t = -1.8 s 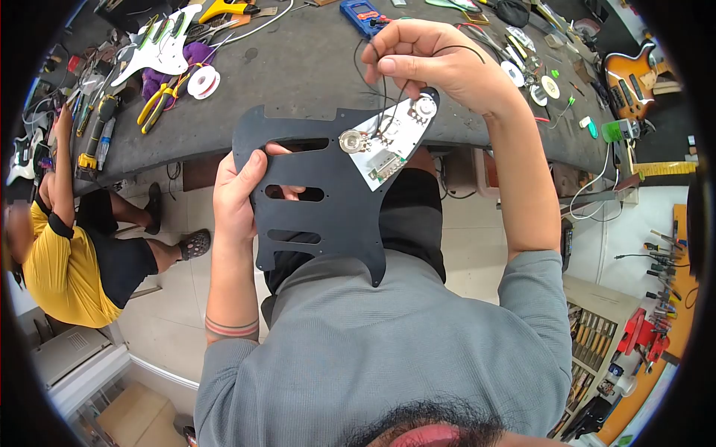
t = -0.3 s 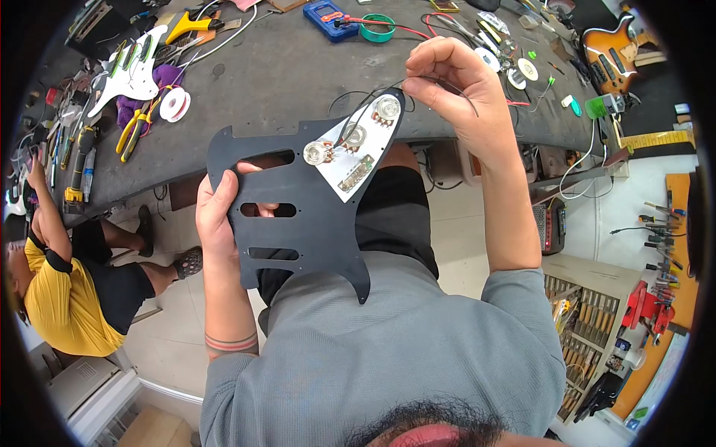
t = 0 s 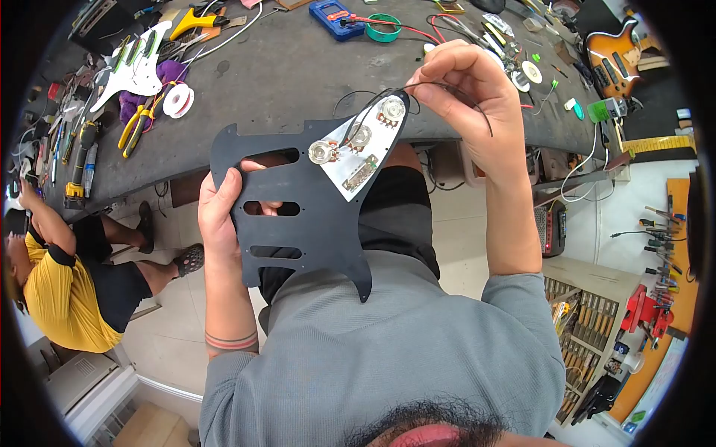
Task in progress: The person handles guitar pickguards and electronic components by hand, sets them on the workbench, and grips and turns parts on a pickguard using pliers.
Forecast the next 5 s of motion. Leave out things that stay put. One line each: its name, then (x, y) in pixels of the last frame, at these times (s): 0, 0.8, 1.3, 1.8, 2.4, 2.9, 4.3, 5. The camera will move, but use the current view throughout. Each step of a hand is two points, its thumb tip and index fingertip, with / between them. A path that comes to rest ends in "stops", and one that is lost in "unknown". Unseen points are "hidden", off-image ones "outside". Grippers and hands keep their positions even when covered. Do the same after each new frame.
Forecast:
black pickguard with wired controls: (310, 190) (309, 189) (309, 191) (310, 191) (311, 191) (311, 191) (305, 99) (304, 107)
left hand: (229, 170)/(258, 168) (229, 169)/(258, 168) (230, 172)/(259, 167) (231, 171)/(260, 168) (233, 169)/(261, 167) (235, 169)/(265, 166) (272, 143)/(277, 115) (261, 157)/(276, 157)
right hand: (421, 92)/(425, 71) (425, 124)/(435, 106) (427, 133)/(438, 114) (427, 134)/(437, 116) (426, 136)/(435, 117) (423, 138)/(432, 119) (491, 228)/(485, 217) (447, 223)/(449, 210)

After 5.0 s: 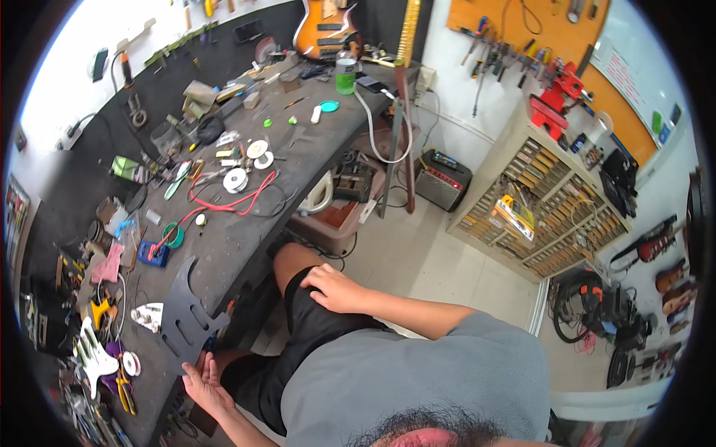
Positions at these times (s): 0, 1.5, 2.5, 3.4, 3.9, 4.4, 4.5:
white pickguard with pickups: (94, 358) (94, 358) (75, 354) (94, 356) (92, 349) stops
left hand: (182, 362)/(193, 356) (182, 410)/(173, 402) (65, 362)/(63, 360) (104, 365)/(101, 362) (127, 380)/(138, 385) (131, 374)/(144, 384) (131, 374)/(143, 384)
right hand: (314, 295)/(307, 286) (233, 322)/(240, 322) (193, 263)/(197, 264) (193, 268)/(207, 264) (194, 273)/(204, 269) (190, 274)/(195, 270) (191, 274)/(194, 269)

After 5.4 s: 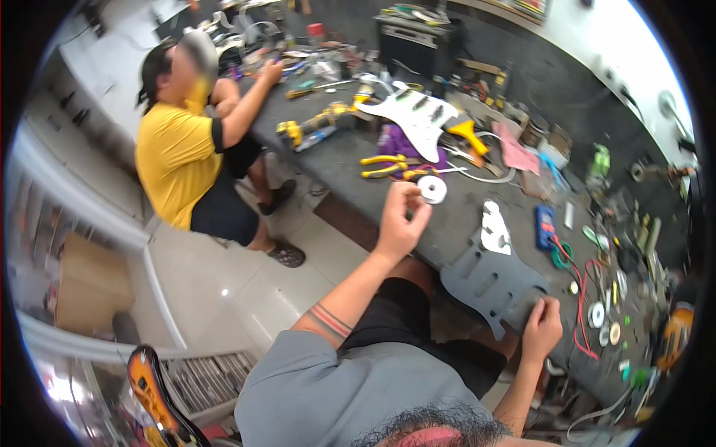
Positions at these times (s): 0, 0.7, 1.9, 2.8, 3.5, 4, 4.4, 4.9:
left hand: (425, 205)/(419, 196) (447, 229)/(443, 221) (457, 418)/(469, 412) outside unknown
right hand: (541, 299)/(542, 302) (534, 390)/(537, 386) (478, 437)/(482, 431) outside outside unknown

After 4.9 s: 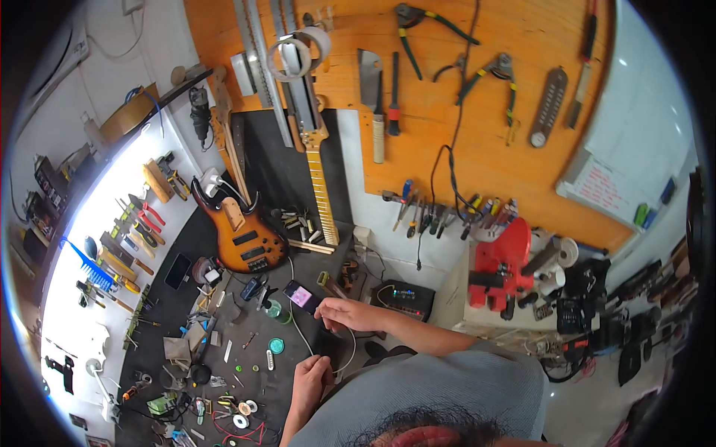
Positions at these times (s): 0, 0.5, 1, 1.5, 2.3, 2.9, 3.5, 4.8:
left hand: (326, 357)/(328, 375) (333, 397)/(336, 411) (355, 397)/(359, 413) (421, 380)/(424, 389) outside unknown
right hand: (322, 310)/(318, 319) (343, 368)/(343, 375) (356, 386)/(355, 387) (419, 380)/(416, 380) (357, 434)/(358, 434) outside outside unknown

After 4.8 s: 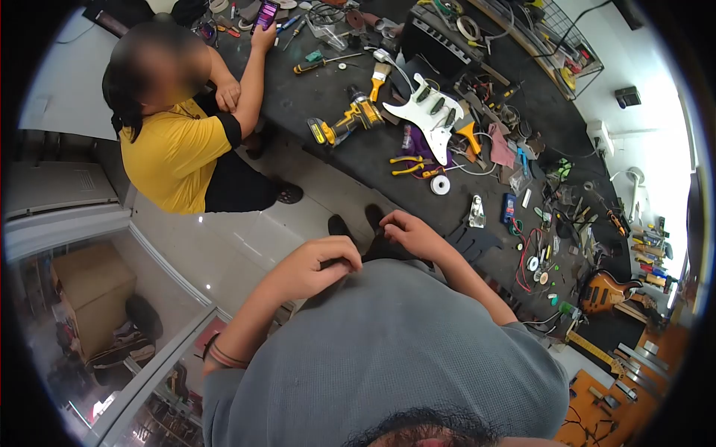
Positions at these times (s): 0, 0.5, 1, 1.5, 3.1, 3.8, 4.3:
left hand: (353, 270)/(356, 272) (310, 203)/(301, 212) (310, 164)/(303, 170) (303, 160)/(298, 162) (285, 206)/(285, 200) (418, 241)/(416, 237) (402, 235)/(401, 230)
right hand: (387, 227)/(383, 225) (402, 116)/(394, 102) (390, 111)/(384, 100) (391, 114)/(389, 103) (388, 256)/(387, 254) (439, 292)/(436, 290) (411, 342)/(409, 341)

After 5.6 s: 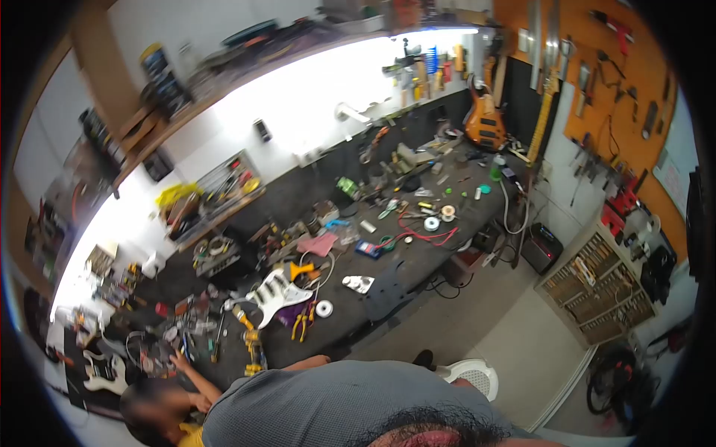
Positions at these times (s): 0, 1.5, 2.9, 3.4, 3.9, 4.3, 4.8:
left hand: (339, 373)/(335, 373) (534, 210)/(536, 210) (561, 179)/(559, 178) (562, 176)/(560, 174) (561, 152)/(559, 155) (559, 145)/(559, 154) (552, 167)/(552, 174)
right hand: (449, 385)/(449, 386) (542, 219)/(539, 220) (560, 182)/(557, 184) (560, 179)/(557, 182) (558, 169)/(556, 171) (560, 165)/(557, 170) (553, 174)/(552, 181)

